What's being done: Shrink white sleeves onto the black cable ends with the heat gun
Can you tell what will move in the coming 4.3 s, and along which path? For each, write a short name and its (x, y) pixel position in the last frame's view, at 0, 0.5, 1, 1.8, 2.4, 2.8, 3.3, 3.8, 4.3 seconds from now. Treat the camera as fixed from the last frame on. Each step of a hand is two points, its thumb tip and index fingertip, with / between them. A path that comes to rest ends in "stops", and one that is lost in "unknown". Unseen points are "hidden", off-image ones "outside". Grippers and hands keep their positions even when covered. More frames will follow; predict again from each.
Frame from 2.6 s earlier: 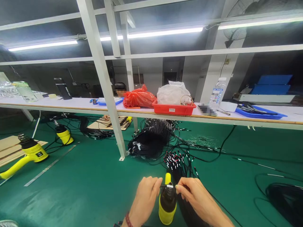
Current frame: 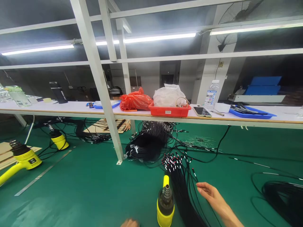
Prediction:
black cable with white sleeve: hidden (149, 221) (170, 205) (168, 187) stops
right hand: (198, 187)/(196, 186) (196, 193)/(191, 188) (178, 203)/(186, 215) (174, 185)/(182, 194) (174, 183)/(180, 192) (175, 185)/(179, 194) (176, 185)/(177, 194) (176, 184)/(178, 196) (175, 185)/(179, 197)

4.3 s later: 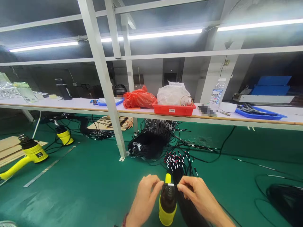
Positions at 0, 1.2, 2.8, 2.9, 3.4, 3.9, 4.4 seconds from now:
black cable with white sleeve: hidden outside (173, 196) (173, 194) (172, 185) stops
left hand: (161, 181)/(160, 191) outside (166, 198)/(160, 204) (167, 194)/(159, 202) (163, 181)/(159, 195) (163, 181)/(161, 190) (163, 180)/(161, 194)
right hand: (178, 183)/(182, 196) (196, 198)/(195, 192) unknown

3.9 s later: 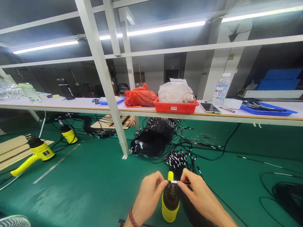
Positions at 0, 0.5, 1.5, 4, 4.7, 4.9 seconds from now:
black cable with white sleeve: hidden hidden hidden (179, 201) (175, 184) (174, 182)
left hand: (166, 179)/(163, 188) (165, 178)/(163, 193) (165, 181)/(165, 188) (175, 200)/(174, 207) (165, 180)/(162, 190) (165, 180)/(162, 188)
right hand: (179, 180)/(183, 188) (182, 181)/(183, 188) (181, 182)/(183, 188) (187, 200)/(186, 209) (180, 182)/(184, 192) (180, 181)/(183, 190)

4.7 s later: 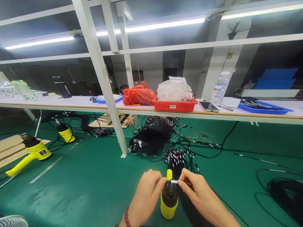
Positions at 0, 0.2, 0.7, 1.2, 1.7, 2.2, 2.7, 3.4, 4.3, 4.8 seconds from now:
left hand: (163, 178)/(160, 188) (164, 178)/(161, 186) (163, 177)/(163, 182) (163, 174)/(161, 186) (162, 175)/(161, 186) (162, 176)/(160, 189) (162, 177)/(161, 188) (162, 178)/(163, 184) unknown
right hand: (179, 180)/(183, 189) (178, 179)/(182, 187) (178, 178)/(179, 186) (179, 180)/(178, 187) (180, 181)/(179, 187) (180, 180)/(180, 188) (182, 182)/(182, 191) (180, 180)/(181, 187) (197, 185)/(195, 183) (201, 176)/(197, 172)

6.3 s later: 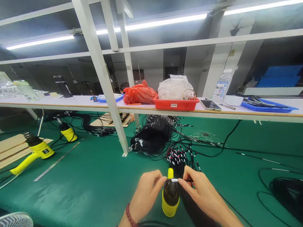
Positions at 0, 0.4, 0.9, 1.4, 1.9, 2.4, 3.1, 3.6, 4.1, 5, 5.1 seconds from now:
black cable with white sleeve: hidden hidden hidden hidden hidden hidden hidden hidden (145, 219) (168, 208) (168, 206)
left hand: (165, 175)/(161, 189) (166, 176)/(164, 185) (164, 175)/(163, 189) (165, 176)/(165, 186) (165, 176)/(164, 186) (165, 178)/(165, 181) (164, 175)/(162, 188) (148, 193)/(150, 188) (136, 225)/(139, 223) (172, 208)/(171, 212) (171, 207)/(172, 210)
right hand: (180, 177)/(187, 186) (179, 177)/(186, 184) (181, 178)/(182, 188) (182, 178)/(182, 187) (181, 177)/(184, 188) (182, 178)/(184, 186) (181, 179)/(186, 193) (195, 172)/(195, 166) (198, 181)/(196, 175) unknown

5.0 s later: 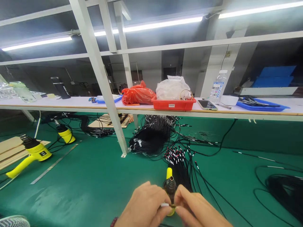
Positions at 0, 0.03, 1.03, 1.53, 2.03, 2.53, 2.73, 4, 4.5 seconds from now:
black cable with white sleeve: (166, 205) (166, 204) (172, 178) (172, 177) (172, 177) (172, 177) (172, 177) hidden hidden
left hand: (170, 205)/(169, 209) (169, 204)/(170, 207) (164, 176)/(161, 187) (163, 177)/(163, 181) (163, 175)/(161, 185) (164, 174)/(163, 182) (163, 175)/(162, 184) (145, 213)/(144, 208) unknown

